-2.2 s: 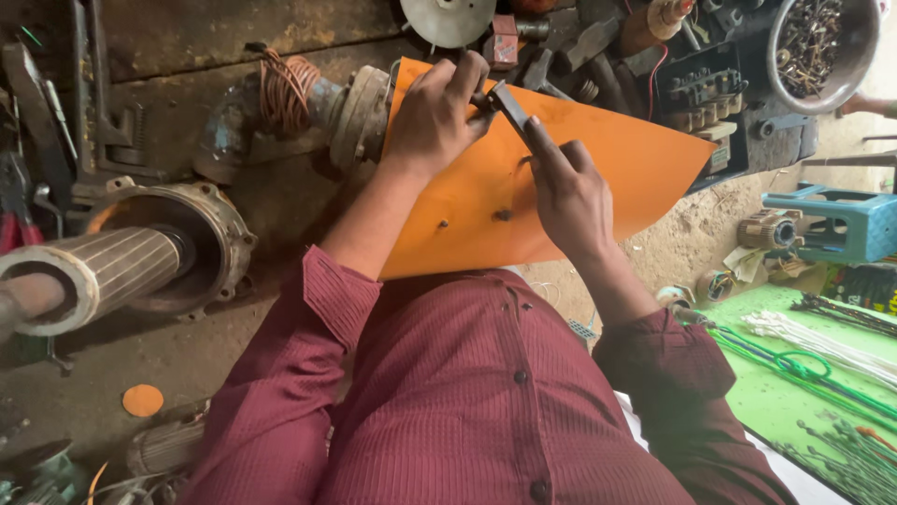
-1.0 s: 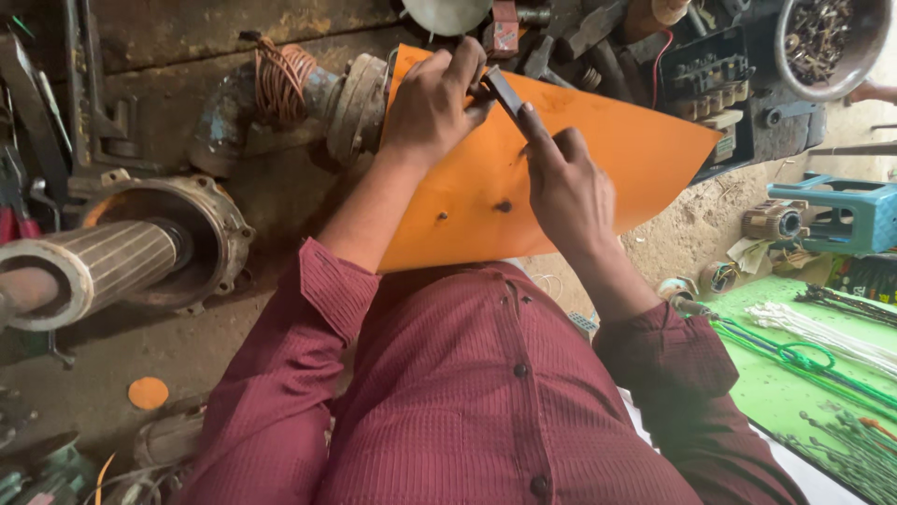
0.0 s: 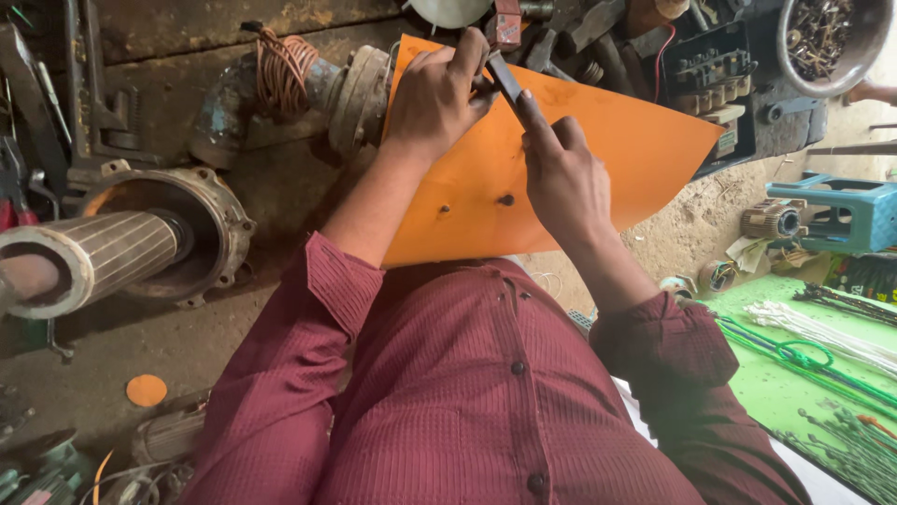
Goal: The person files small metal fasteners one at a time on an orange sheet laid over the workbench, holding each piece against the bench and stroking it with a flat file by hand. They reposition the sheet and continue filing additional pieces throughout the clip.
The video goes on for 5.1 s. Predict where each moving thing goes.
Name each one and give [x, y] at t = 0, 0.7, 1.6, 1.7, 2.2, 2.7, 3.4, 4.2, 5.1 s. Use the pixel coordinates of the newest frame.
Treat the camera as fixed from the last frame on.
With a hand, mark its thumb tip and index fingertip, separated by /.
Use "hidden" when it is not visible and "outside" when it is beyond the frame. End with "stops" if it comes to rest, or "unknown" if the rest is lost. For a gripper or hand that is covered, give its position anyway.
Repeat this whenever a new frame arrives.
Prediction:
flat metal file: [510, 91] [510, 90] [540, 77] [550, 66] [513, 85] [508, 87] [529, 84] [527, 38] [534, 88]
small metal nut: hidden hidden [492, 80] [493, 78] hidden hidden [495, 86] [512, 81] [494, 85]
left hand: [493, 85]/[477, 55] [492, 89]/[479, 49] [494, 89]/[487, 71] [492, 85]/[486, 73] [495, 89]/[477, 56] [494, 91]/[477, 54] [491, 92]/[477, 51] [511, 90]/[498, 42] [491, 92]/[484, 63]
right hand: [530, 146]/[526, 95] [532, 144]/[529, 90] [548, 116]/[558, 76] [555, 111]/[566, 70] [523, 130]/[521, 83] [516, 133]/[511, 90] [531, 123]/[552, 69] [522, 97]/[519, 71] [546, 126]/[548, 77]

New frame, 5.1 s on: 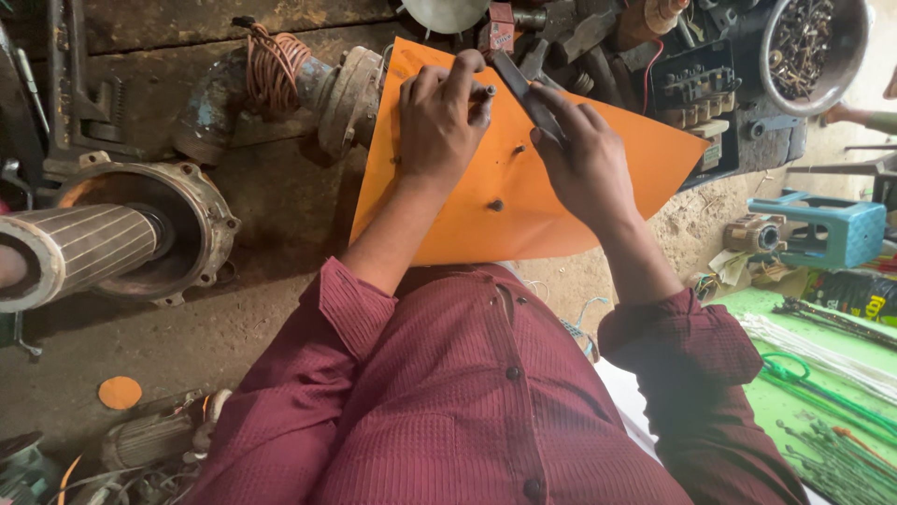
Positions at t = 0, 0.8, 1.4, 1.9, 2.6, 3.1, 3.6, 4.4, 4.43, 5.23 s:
flat metal file: [526, 95] [501, 92] [490, 83] [452, 94] [460, 87] [466, 83] [463, 50] [409, 25] [401, 25] [407, 54]
orange sheet: [520, 174] [520, 174] [520, 174] [520, 174] [514, 174] [505, 155] [509, 181] [514, 173] stops
small metal nut: [486, 91] [502, 109] [516, 125] [502, 126] [531, 162] [507, 163] [503, 110] [496, 101] [497, 101] hidden
left hand: [483, 98]/[477, 69] [485, 94]/[473, 77] [504, 130]/[507, 120] [507, 126]/[498, 119] [456, 80]/[452, 84] [468, 110]/[472, 94] [469, 88]/[464, 84] [432, 49]/outside [428, 47]/outside [430, 92]/[436, 58]
right hand: [536, 134]/[539, 85] [528, 134]/[513, 89] [519, 143]/[532, 99] [518, 139]/[520, 124] [531, 171]/[537, 152] [511, 172]/[512, 153] [510, 114]/[511, 99] [507, 106]/[504, 93] [513, 104]/[505, 93] [516, 104]/[510, 98]

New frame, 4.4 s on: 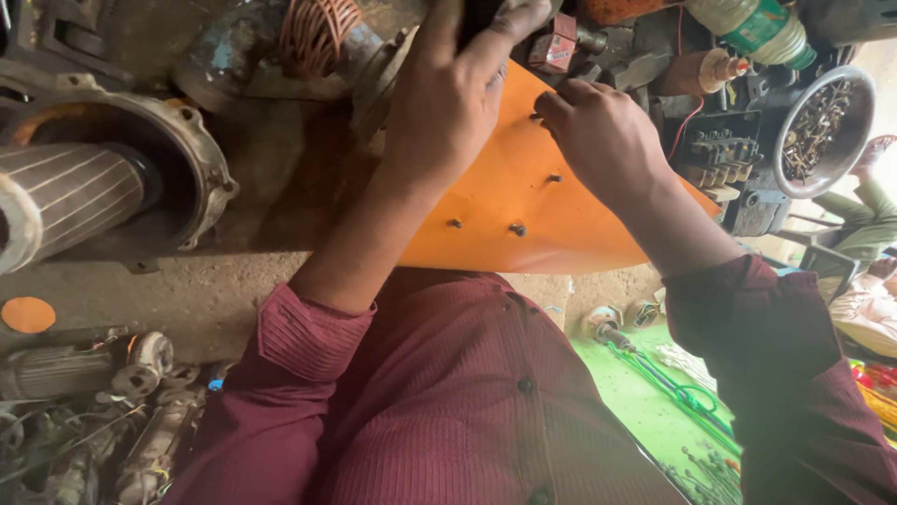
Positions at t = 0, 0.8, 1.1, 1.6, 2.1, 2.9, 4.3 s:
flat metal file: [478, 21] [465, 47] [465, 52] [470, 55] [472, 55] [502, 55] [504, 55]
left hand: [497, 52]/[532, 3] [478, 94]/[495, 61] [481, 101]/[496, 67] [479, 108]/[495, 70] [479, 105]/[498, 72] [519, 118]/[522, 114] [525, 116]/[523, 110]
right hand: [554, 126]/[548, 112] [557, 126]/[552, 118] [539, 120]/[550, 110] [528, 114]/[540, 88] [549, 124]/[549, 108] [552, 115]/[563, 113] [545, 110]/[560, 106]

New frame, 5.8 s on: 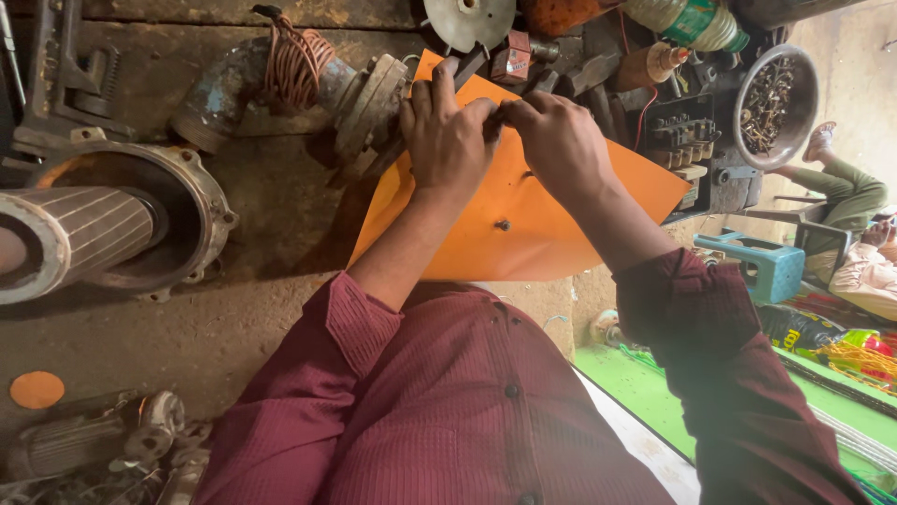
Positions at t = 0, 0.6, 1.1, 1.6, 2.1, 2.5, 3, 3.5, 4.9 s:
right hand: [523, 121]/[504, 112] [516, 120]/[510, 108] [515, 116]/[517, 113] [518, 120]/[528, 116] [527, 124]/[528, 113] [540, 133]/[525, 109] [527, 125]/[533, 127] [522, 125]/[525, 113] [511, 111]/[497, 93]

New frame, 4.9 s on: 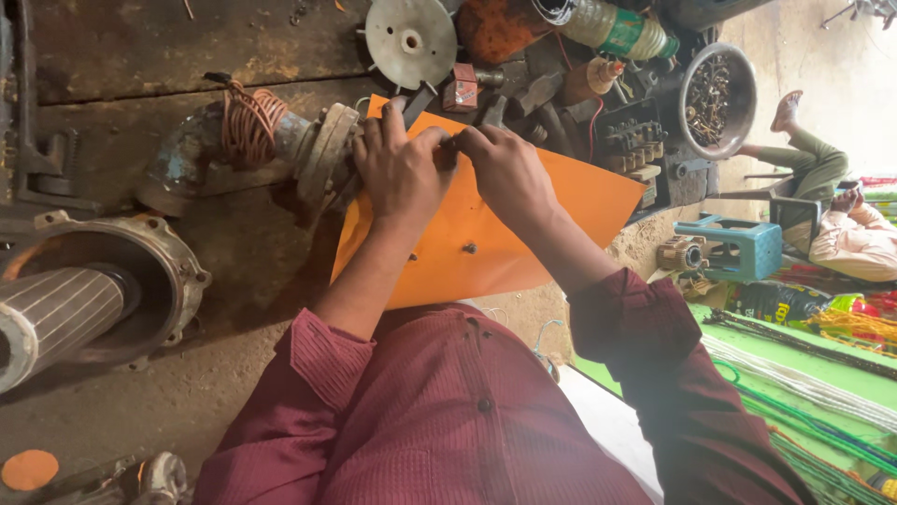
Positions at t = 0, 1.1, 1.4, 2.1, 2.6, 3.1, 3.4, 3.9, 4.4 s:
flat metal file: [416, 107] [418, 106] [420, 105] [421, 105] [418, 103] [572, 124] [582, 215] [562, 227] [578, 219]
left hand: [450, 143]/[444, 133] [452, 147]/[446, 134] [450, 148]/[444, 135] [455, 150]/[445, 139] [450, 146]/[442, 121] [548, 87]/[530, 22] [482, 124]/[455, 123] [463, 125]/[457, 127] [488, 145]/[462, 143]
right hand: [462, 141]/[445, 126] [478, 152]/[459, 133] [475, 151]/[456, 133] [469, 150]/[455, 134] [451, 133]/[468, 130] [564, 176]/[524, 174] [577, 247]/[554, 243] [565, 259]/[545, 253] [591, 256]/[583, 228]

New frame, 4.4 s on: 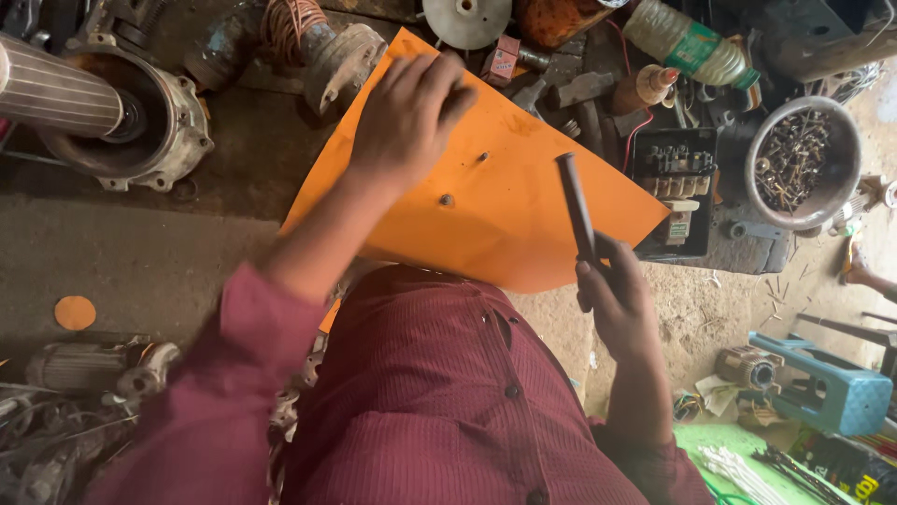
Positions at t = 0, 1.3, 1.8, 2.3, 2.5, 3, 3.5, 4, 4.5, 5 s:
flat metal file: [580, 222] [597, 328] [500, 419] [455, 322] [456, 309] [451, 296] [464, 403] [590, 350] [559, 252] [506, 152]
left hand: [485, 91]/[460, 83] [323, 267]/[319, 257] [322, 186]/[316, 177] [380, 212]/[364, 217] [438, 279]/[425, 280] [438, 283]/[428, 284] [283, 139]/[276, 143] [410, 202]/[415, 166] [413, 214]/[441, 197] [427, 236]/[455, 211]
right hand: [581, 265]/[584, 235] [621, 321]/[611, 313] [502, 400]/[504, 400] [429, 350]/[437, 357] [443, 310]/[452, 318] [450, 286]/[457, 293] [453, 391]/[468, 378] [553, 349]/[559, 336] [511, 233]/[534, 220] [473, 172]/[484, 157]

